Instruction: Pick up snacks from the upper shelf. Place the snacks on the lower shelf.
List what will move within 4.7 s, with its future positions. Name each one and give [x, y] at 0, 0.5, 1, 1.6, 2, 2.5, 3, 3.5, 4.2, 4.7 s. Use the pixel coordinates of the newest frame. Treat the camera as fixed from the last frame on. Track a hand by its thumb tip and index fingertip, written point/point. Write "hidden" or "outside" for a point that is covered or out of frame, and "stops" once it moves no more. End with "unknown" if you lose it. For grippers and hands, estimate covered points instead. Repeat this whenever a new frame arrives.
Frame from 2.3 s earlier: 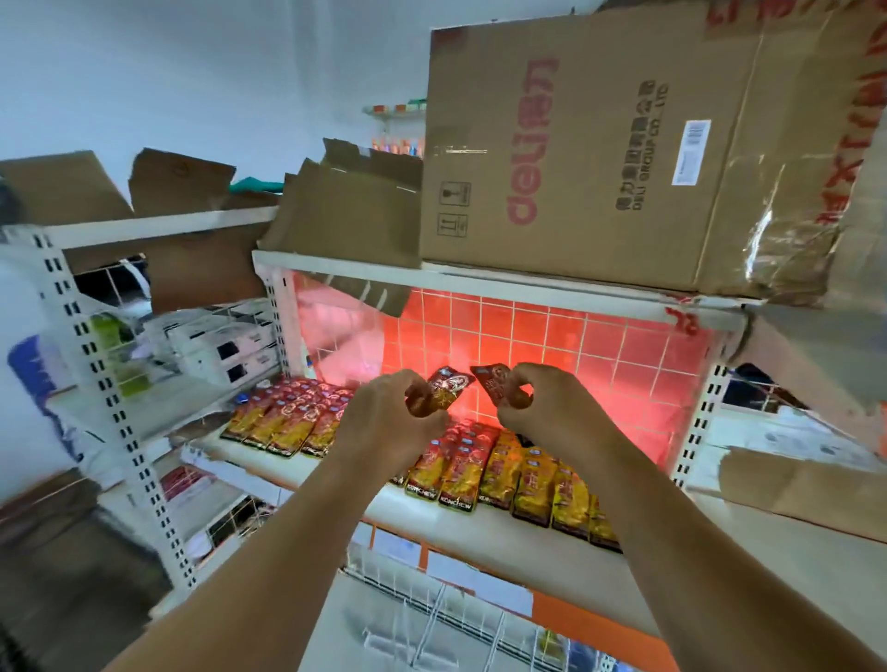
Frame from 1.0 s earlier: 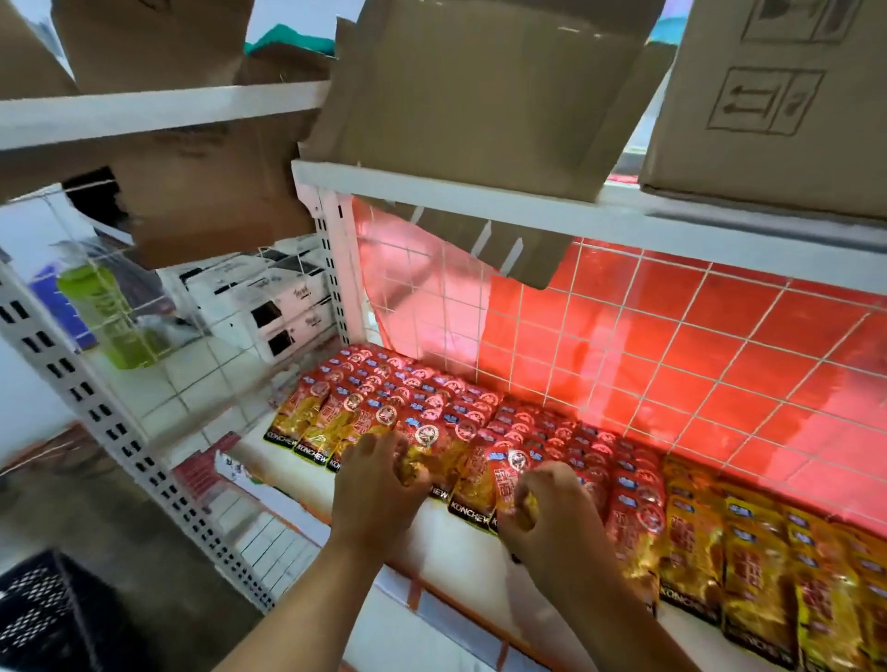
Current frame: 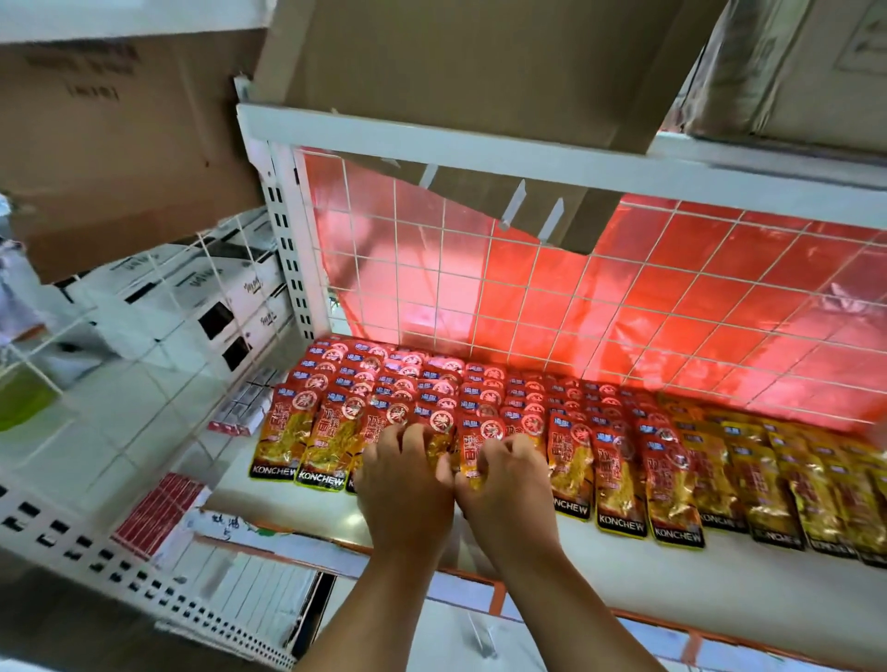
red snack packet: [434, 436] [433, 438] [433, 437] [414, 455] [414, 455] hidden hidden hidden hidden hidden
red snack packet: [478, 448] [472, 447] [473, 447] [549, 505] [663, 590] hidden hidden hidden hidden hidden
left hand: [444, 455]/[421, 436] [440, 459]/[422, 442] [441, 462]/[421, 442] [515, 410]/[485, 362] outside unknown
right hand: [451, 461]/[476, 468] [455, 455]/[474, 445] [457, 460]/[476, 443] [537, 417]/[553, 366] outside unknown

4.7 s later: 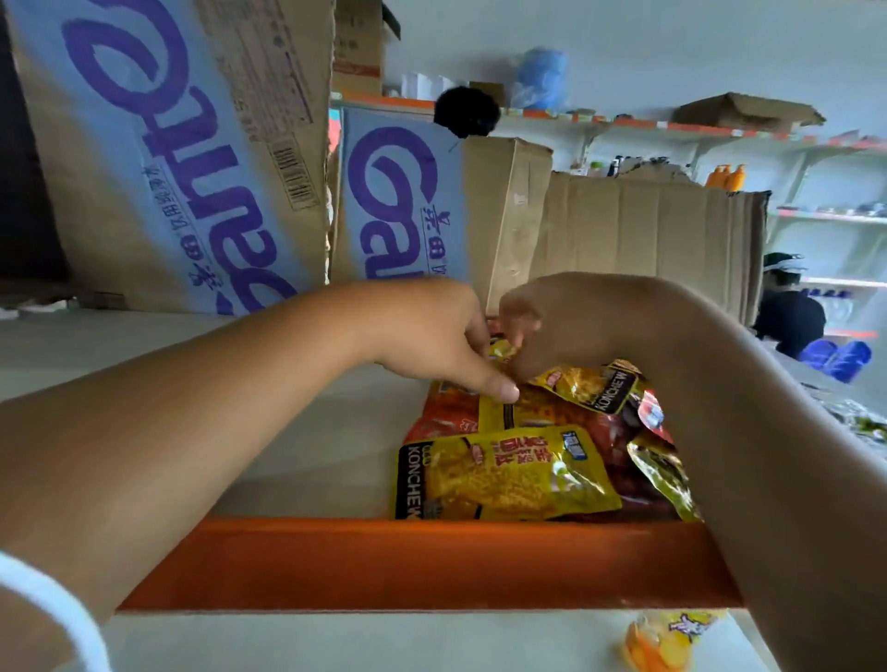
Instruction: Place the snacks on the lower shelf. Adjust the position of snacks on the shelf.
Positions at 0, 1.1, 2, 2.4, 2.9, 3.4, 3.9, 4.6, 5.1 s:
red snack packet: hidden [433, 400] [433, 400] [414, 410] [368, 372] outside outside outside outside
yellow snack packet: [575, 381] [536, 295] [414, 304] [519, 355] [457, 339] [47, 328] outside outside outside
left hand: [518, 391]/[471, 384] [503, 348]/[473, 339] [412, 286]/[415, 284] [478, 385]/[444, 368] [407, 406]/[405, 361] outside outside outside outside
right hand: [499, 380]/[509, 351] [497, 254]/[535, 258] [452, 367]/[463, 368] [484, 328]/[525, 326] [453, 373]/[475, 340] [44, 350]/[88, 326] outside outside outside

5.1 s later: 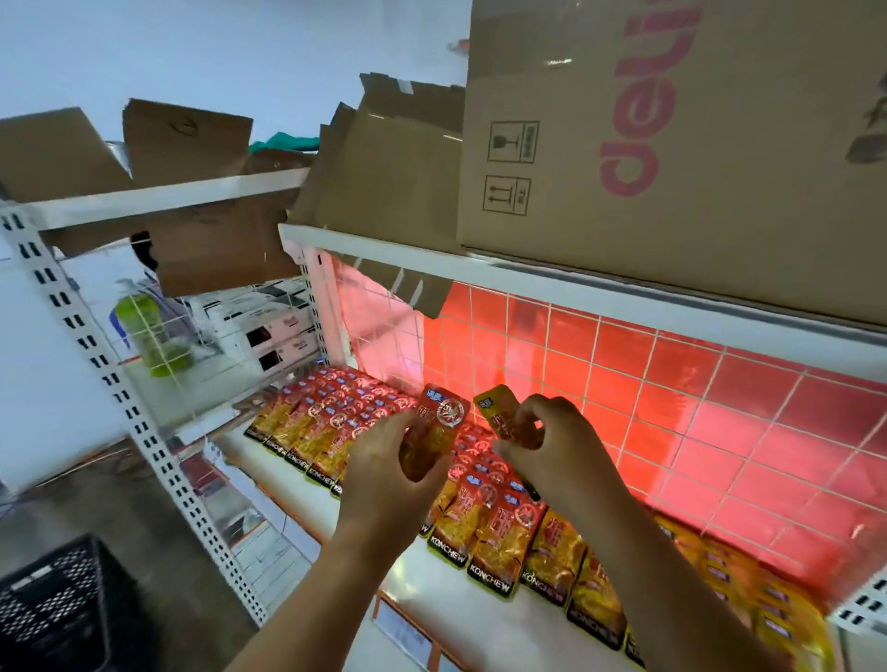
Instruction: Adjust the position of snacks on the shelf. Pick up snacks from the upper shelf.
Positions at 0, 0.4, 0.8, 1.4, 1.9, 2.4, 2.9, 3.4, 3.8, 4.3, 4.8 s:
red snack packet: [431, 432] [404, 487] [401, 474] [401, 473] [390, 483] stops
yellow snack packet: [507, 421] [504, 463] [472, 490] [469, 514] [521, 558] [656, 640] [566, 560] [553, 547] stops
left hand: [449, 454]/[430, 427] [407, 514]/[397, 483] [405, 502]/[396, 465] [408, 502]/[397, 464] [437, 546]/[444, 510] [553, 646]/[556, 599] [535, 611]/[532, 582] [512, 600]/[529, 574] [519, 604]/[531, 570] stops
right hand: [491, 442]/[518, 433] [495, 488]/[519, 481] [469, 516]/[487, 513] [469, 540]/[488, 537] [514, 577]/[538, 571] [628, 652]/[671, 653] [547, 551]/[583, 548] [539, 536]/[575, 537] [539, 533]/[574, 544] [547, 536]/[577, 542] [547, 541]/[578, 544]

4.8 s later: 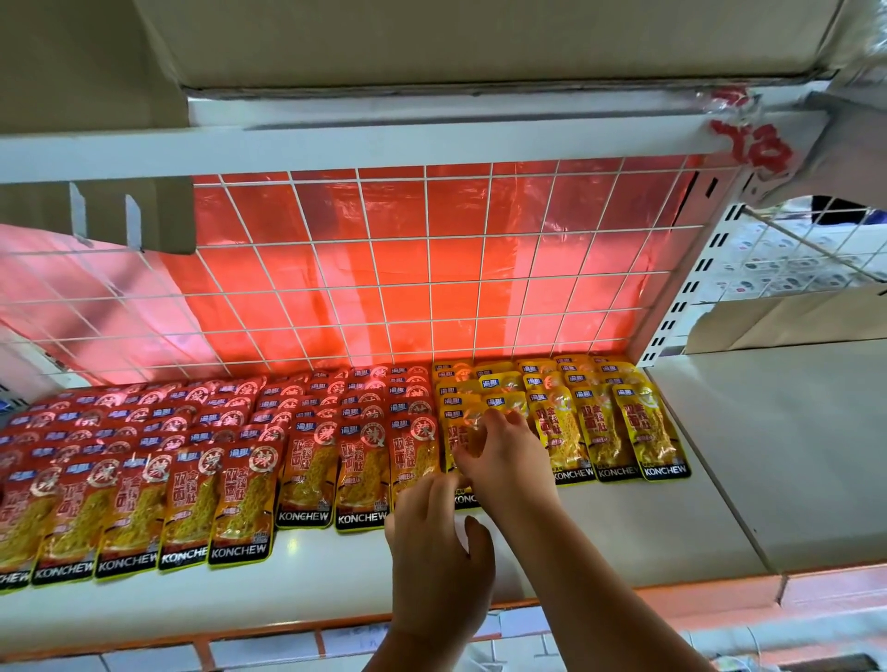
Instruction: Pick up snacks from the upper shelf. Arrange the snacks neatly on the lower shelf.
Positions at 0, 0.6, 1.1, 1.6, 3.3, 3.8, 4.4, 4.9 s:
left hand: [469, 520]/[465, 485] [472, 479]/[462, 437] [620, 272]/[605, 181] outside outside outside outside outside
right hand: [454, 441]/[478, 424] [483, 411]/[499, 388] [651, 234]/[674, 171] outside outside outside outside outside

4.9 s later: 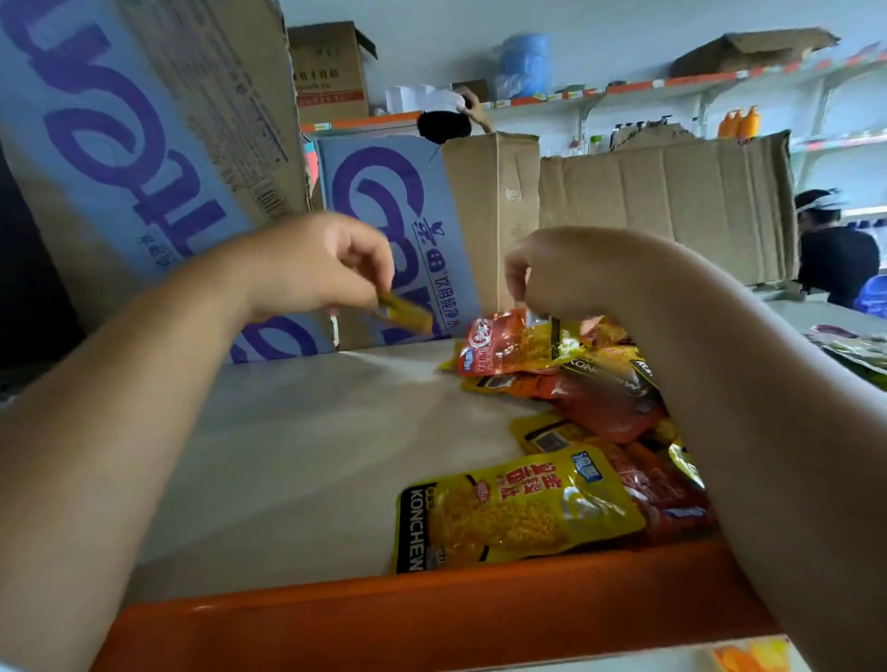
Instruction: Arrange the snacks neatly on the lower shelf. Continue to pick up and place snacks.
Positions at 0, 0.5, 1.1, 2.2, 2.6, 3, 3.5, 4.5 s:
red snack packet: [402, 310] [389, 406] [351, 402] outside outside outside outside outside
red snack packet: [516, 344] [502, 360] [476, 385] outside outside outside outside outside
left hand: [381, 311]/[391, 296] [431, 394]/[383, 388] [384, 420]/[378, 385] outside outside outside outside outside
right hand: [526, 290]/[515, 299] [511, 365]/[490, 325] [467, 417]/[483, 377] outside outside outside outside outside

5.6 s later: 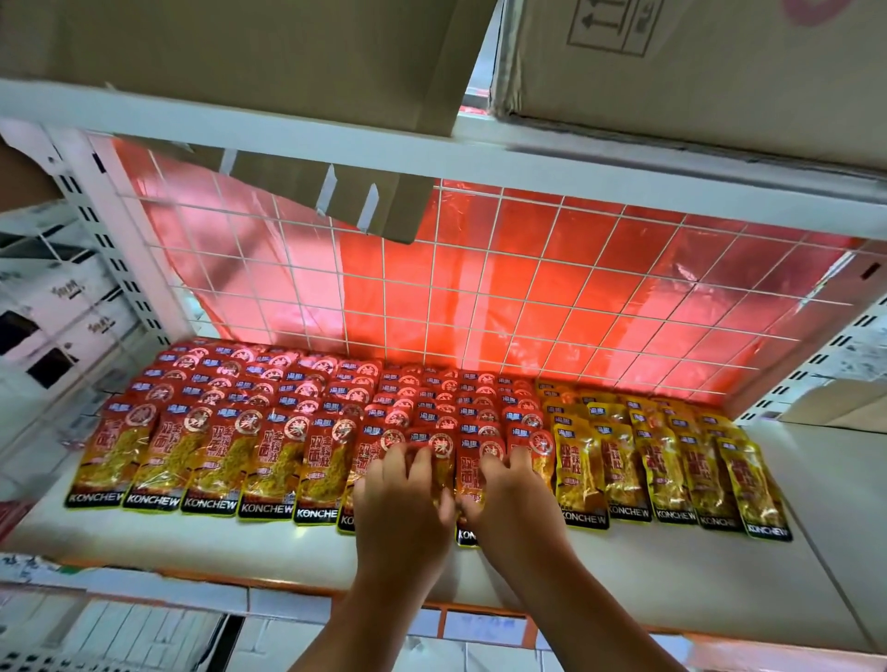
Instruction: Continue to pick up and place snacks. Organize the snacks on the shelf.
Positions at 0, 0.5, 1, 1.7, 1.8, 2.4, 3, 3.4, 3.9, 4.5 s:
red snack packet: [434, 464] [432, 464] [434, 466] [537, 564] [537, 564] hidden hidden hidden hidden hidden
left hand: [443, 498]/[424, 461] [444, 494]/[432, 459] [454, 495]/[443, 458] outside outside outside outside outside outside outside
right hand: [455, 493]/[478, 457] [461, 492]/[484, 467] [494, 484]/[504, 474] outside outside outside outside outside outside outside

